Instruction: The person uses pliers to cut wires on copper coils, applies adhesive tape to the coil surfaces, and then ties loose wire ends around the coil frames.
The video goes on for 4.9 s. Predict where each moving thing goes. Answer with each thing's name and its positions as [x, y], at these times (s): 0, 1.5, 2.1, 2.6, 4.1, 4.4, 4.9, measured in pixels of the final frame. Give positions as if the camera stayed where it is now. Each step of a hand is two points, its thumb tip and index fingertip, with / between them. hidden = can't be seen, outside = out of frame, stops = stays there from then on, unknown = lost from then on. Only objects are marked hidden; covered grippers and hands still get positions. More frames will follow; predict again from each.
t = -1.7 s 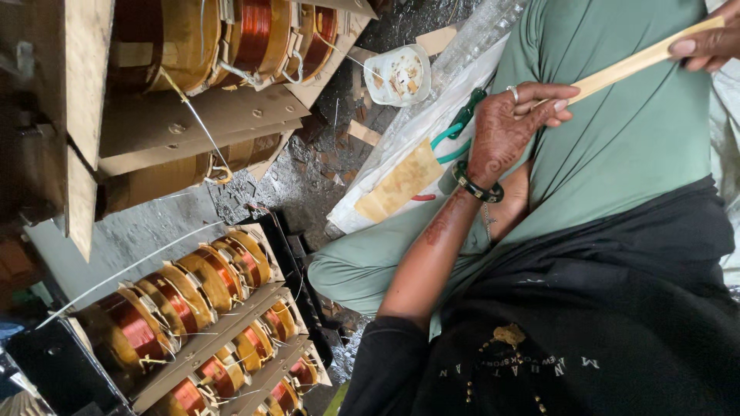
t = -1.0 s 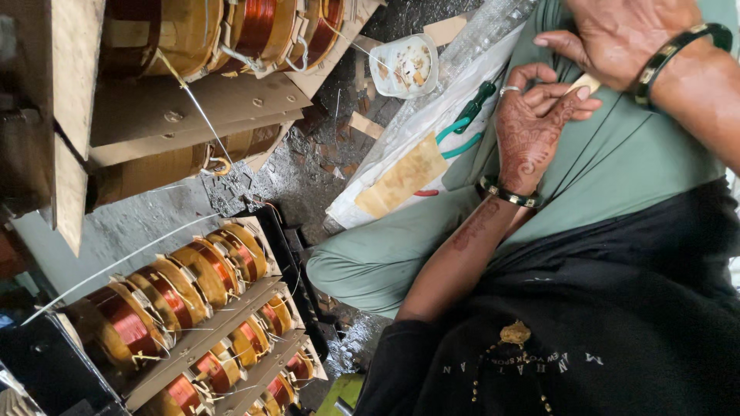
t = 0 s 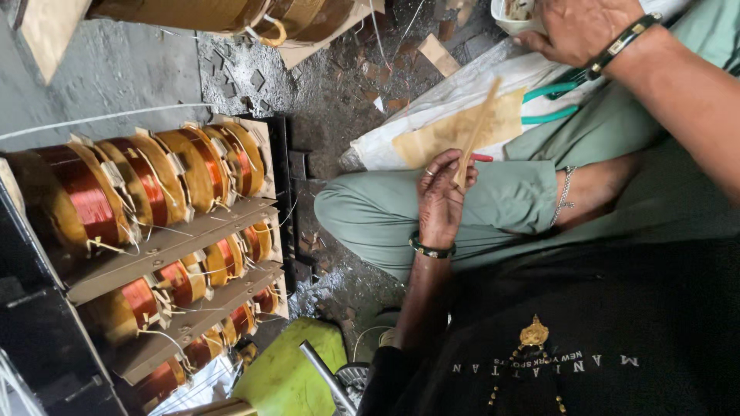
folded tan paper tape strip: [478, 131] [483, 114] [495, 93] outside outside outside outside
left hand: [451, 163]/[458, 153] [471, 92]/[456, 63] [478, 70]/[460, 39] outside outside outside outside

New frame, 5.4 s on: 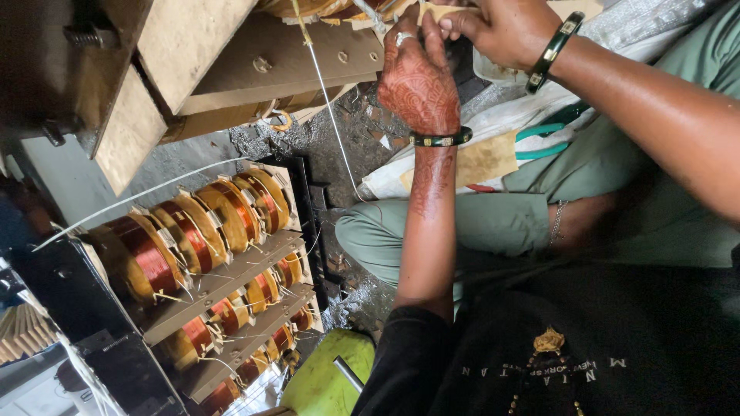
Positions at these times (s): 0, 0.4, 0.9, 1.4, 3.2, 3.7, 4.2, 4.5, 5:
folded tan paper tape strip: [439, 14] [433, 14] [431, 56] [397, 33] [397, 41] [385, 25] [410, 17] [424, 19] [447, 56]
left hand: [428, 17]/[412, 11] [434, 30]/[418, 10] [426, 29]/[420, 22] [431, 37]/[415, 30] [422, 39]/[414, 30] [414, 35]/[415, 29] [416, 40]/[411, 30] [439, 37]/[414, 21] [444, 41]/[438, 42]
right hand: [443, 18]/[440, 13] [461, 27]/[463, 15] [432, 44]/[449, 42] [452, 33]/[432, 26] unknown

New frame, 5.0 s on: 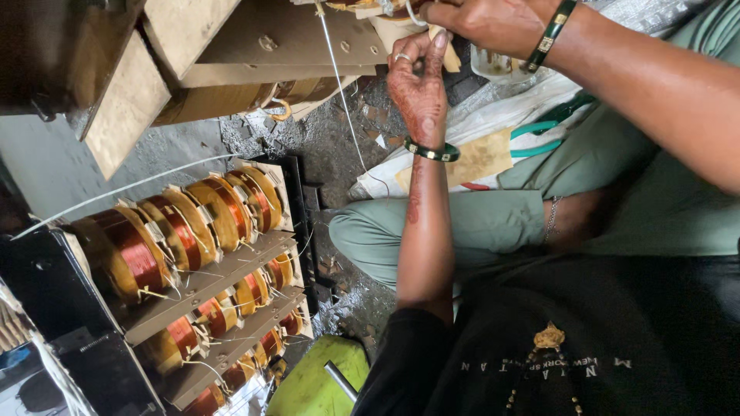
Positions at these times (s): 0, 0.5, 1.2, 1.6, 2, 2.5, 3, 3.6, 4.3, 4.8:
folded tan paper tape strip: [446, 53] [432, 42] [424, 2] [431, 20] [435, 45] [426, 19] outside [426, 3] [429, 12] [432, 22]
left hand: [444, 38]/[437, 40] [428, 39]/[423, 28] [421, 31]/[412, 27] [441, 36]/[421, 17] [431, 33]/[428, 42] [426, 32]/[421, 16] [424, 21]/[416, 16] [422, 21]/[418, 4] [424, 14]/[424, 11] [425, 22]/[428, 21]
right hand: [458, 17]/[440, 11] [457, 23]/[437, 15] [443, 36]/[438, 17] [440, 26]/[433, 15] [462, 23]/[455, 12] [439, 34]/[447, 23] [446, 31]/[438, 16] [432, 18]/[432, 25] [515, 62]/[516, 45] [521, 84]/[502, 63]

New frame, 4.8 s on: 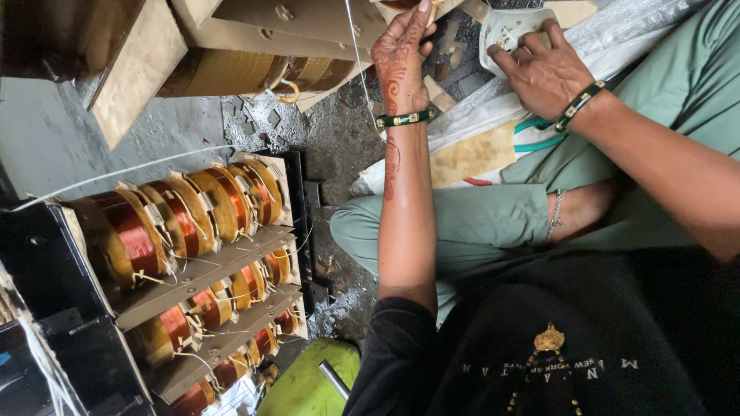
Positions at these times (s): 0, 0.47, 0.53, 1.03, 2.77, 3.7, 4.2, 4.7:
left hand: [423, 8]/[426, 9] [408, 18]/[416, 16] [401, 19]/[413, 15] [383, 25]/[417, 16] [430, 10]/[429, 2] [433, 14]/[427, 4] [390, 36]/[405, 11] [420, 57]/[424, 45]
right hand: [516, 72]/[498, 52] [518, 79]/[497, 59] [517, 87]/[497, 58] [456, 80]/[443, 56] [466, 2]/[467, 6] [454, 25]/[453, 6] [442, 13]/outside [469, 12]/[467, 12]

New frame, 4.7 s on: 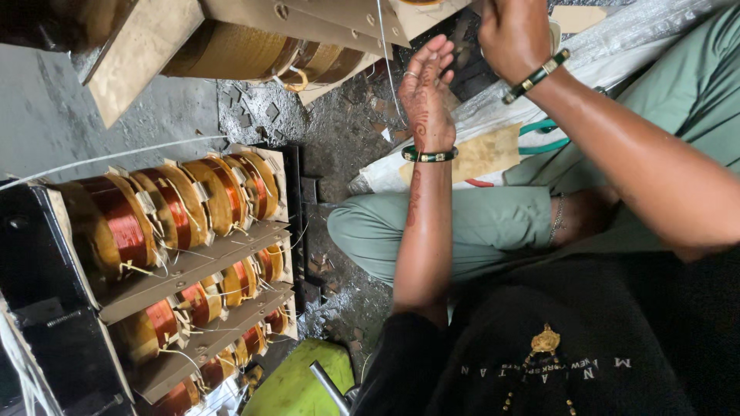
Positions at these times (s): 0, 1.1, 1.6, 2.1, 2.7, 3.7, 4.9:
tan paper tape sheet: [481, 153] [481, 153] [480, 180] [492, 163] [496, 152] [522, 144] outside
white plastic glue tub: [548, 38] [560, 47] [568, 46] stops
left hand: [435, 53]/[439, 40] [471, 142]/[473, 129] [479, 155]/[477, 144] [482, 146]/[476, 141] [469, 128]/[464, 144] [470, 139]/[464, 140] [656, 97]/[667, 86]
right hand: [488, 7]/[486, 8] [615, 38]/[618, 35] [496, 152]/[481, 120] [524, 119]/[524, 110] [515, 125]/[514, 119] [551, 112]/[558, 110] outside

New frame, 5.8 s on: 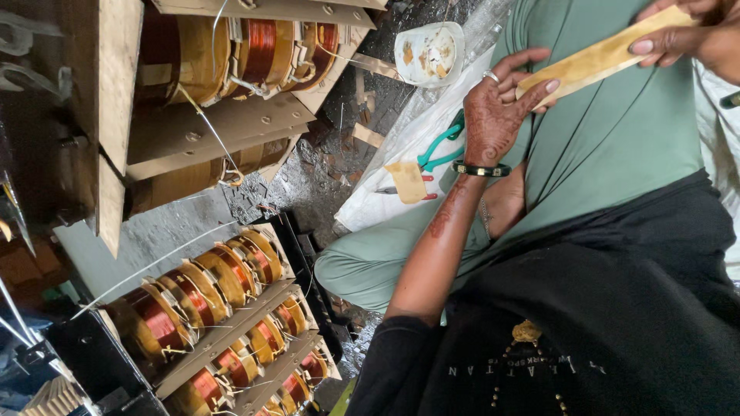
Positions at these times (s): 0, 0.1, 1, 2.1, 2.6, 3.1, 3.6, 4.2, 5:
tan paper tape sheet: [601, 58] [602, 64] [613, 75] [534, 120] [404, 150] [402, 167] [394, 162] [418, 153] [445, 72]
left hand: [555, 83]/[544, 57] [552, 84]/[547, 70] [550, 102]/[564, 93] [518, 144]/[497, 138] [388, 201]/[395, 178] [369, 189]/[369, 181] [370, 157]/[369, 150] [405, 137]/[397, 120] [428, 59]/[403, 33]
right hand: [647, 39]/[647, 14] [638, 39]/[644, 42] [667, 55]/[651, 59] [496, 78]/[497, 22] [427, 98]/[428, 66] [438, 85]/[440, 72] [457, 81]/[447, 69] [441, 129]/[410, 121] [438, 27]/outside

